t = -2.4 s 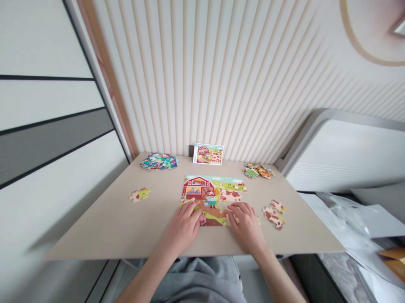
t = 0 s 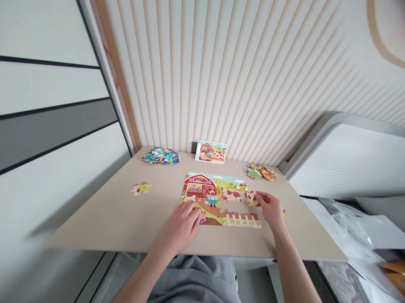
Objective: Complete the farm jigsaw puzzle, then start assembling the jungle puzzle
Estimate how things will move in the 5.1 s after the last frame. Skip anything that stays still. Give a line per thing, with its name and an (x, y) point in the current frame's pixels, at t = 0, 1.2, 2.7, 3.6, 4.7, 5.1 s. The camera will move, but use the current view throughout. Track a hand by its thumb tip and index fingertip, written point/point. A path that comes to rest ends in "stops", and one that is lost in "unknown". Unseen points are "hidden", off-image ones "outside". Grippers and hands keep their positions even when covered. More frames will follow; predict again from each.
right hand: (255, 193)/(255, 193) (246, 197)/(244, 194) (248, 199)/(250, 188) (250, 199)/(249, 191) (256, 196)/(258, 188) (254, 197)/(255, 192)

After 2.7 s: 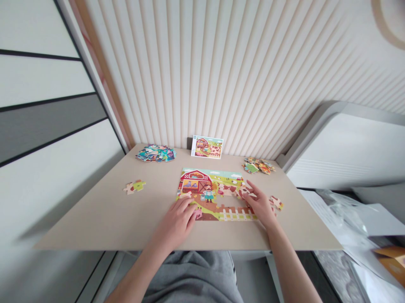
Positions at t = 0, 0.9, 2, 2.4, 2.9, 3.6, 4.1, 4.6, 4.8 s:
right hand: (244, 194)/(247, 182) (247, 193)/(246, 186) (253, 190)/(255, 182) (251, 191)/(252, 187) (251, 189)/(253, 185) (248, 189)/(248, 187) (246, 191)/(248, 187) (258, 196)/(254, 193) (269, 213)/(272, 211)

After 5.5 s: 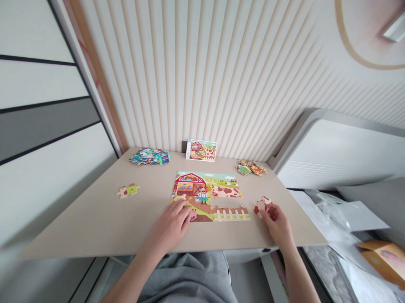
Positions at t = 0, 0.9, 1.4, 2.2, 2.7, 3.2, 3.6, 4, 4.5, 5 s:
pink puzzle piece with brown cow spots: (261, 207) (228, 204) (236, 204) (236, 201) (240, 202) (246, 200) (241, 200) (239, 200) (248, 199) (256, 212)
right hand: (261, 210)/(263, 206) (231, 210)/(229, 203) (239, 210)/(238, 197) (242, 206)/(238, 195) (241, 205)/(241, 195) (253, 200)/(252, 198) (248, 199)/(247, 200) (246, 199)/(246, 199) (257, 197)/(254, 195) (264, 203)/(264, 199)

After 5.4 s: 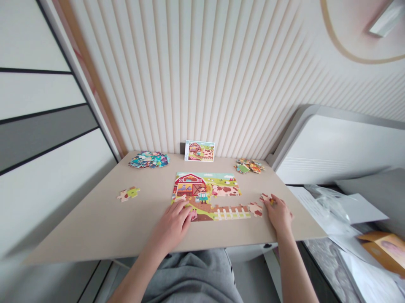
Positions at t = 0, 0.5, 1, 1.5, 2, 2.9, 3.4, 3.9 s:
green and pink puzzle piece: (128, 194) (128, 194) (128, 194) (128, 194) (128, 194) (144, 196) (197, 209) (215, 203)
left hand: (189, 215)/(194, 212) (189, 215)/(194, 212) (191, 215)/(195, 211) (190, 215)/(195, 211) (188, 214)/(194, 207) (143, 201)/(143, 190) (192, 215)/(199, 199) (200, 222)/(205, 204)
right hand: (267, 199)/(271, 195) (272, 197)/(273, 194) (270, 197)/(269, 196) (269, 198)/(270, 195) (265, 200)/(266, 196) (267, 200)/(267, 196) (212, 205)/(207, 198) (219, 201)/(217, 194)

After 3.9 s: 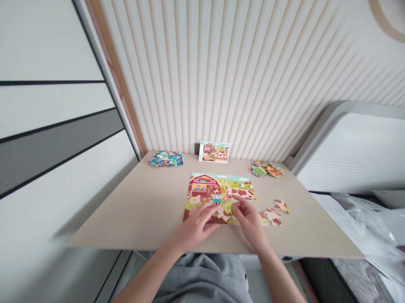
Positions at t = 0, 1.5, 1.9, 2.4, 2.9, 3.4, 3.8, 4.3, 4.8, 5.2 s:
pink puzzle piece with brown cow spots: (273, 217) (273, 217) (273, 217) (273, 217) (274, 217) (274, 216) (270, 213) (246, 203) (252, 203) (250, 204)
left hand: (215, 225)/(220, 207) (211, 223)/(215, 217) stops
right hand: (234, 205)/(232, 197) (235, 209)/(227, 204) (234, 210)/(227, 208) (232, 210)/(227, 210) (260, 218)/(255, 213) (273, 222)/(276, 211) (269, 219)/(272, 204) (248, 208)/(247, 198) (254, 208)/(254, 199) (256, 207)/(252, 200)

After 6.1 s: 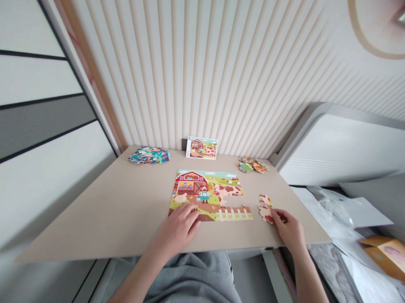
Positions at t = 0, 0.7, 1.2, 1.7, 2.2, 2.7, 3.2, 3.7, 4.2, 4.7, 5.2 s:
cow puzzle piece with yellow patch: (266, 200) (264, 199) (265, 197) (264, 199) (264, 198) (263, 197) (245, 197) (245, 197) (241, 201) stops
right hand: (272, 211)/(271, 211) (265, 202)/(265, 194) (266, 201)/(267, 194) (265, 201)/(266, 197) (265, 201)/(266, 197) (267, 202)/(266, 195) (250, 202)/(247, 193) (250, 201)/(248, 194) (247, 204)/(243, 199) (252, 202)/(246, 197) (248, 204)/(244, 199)

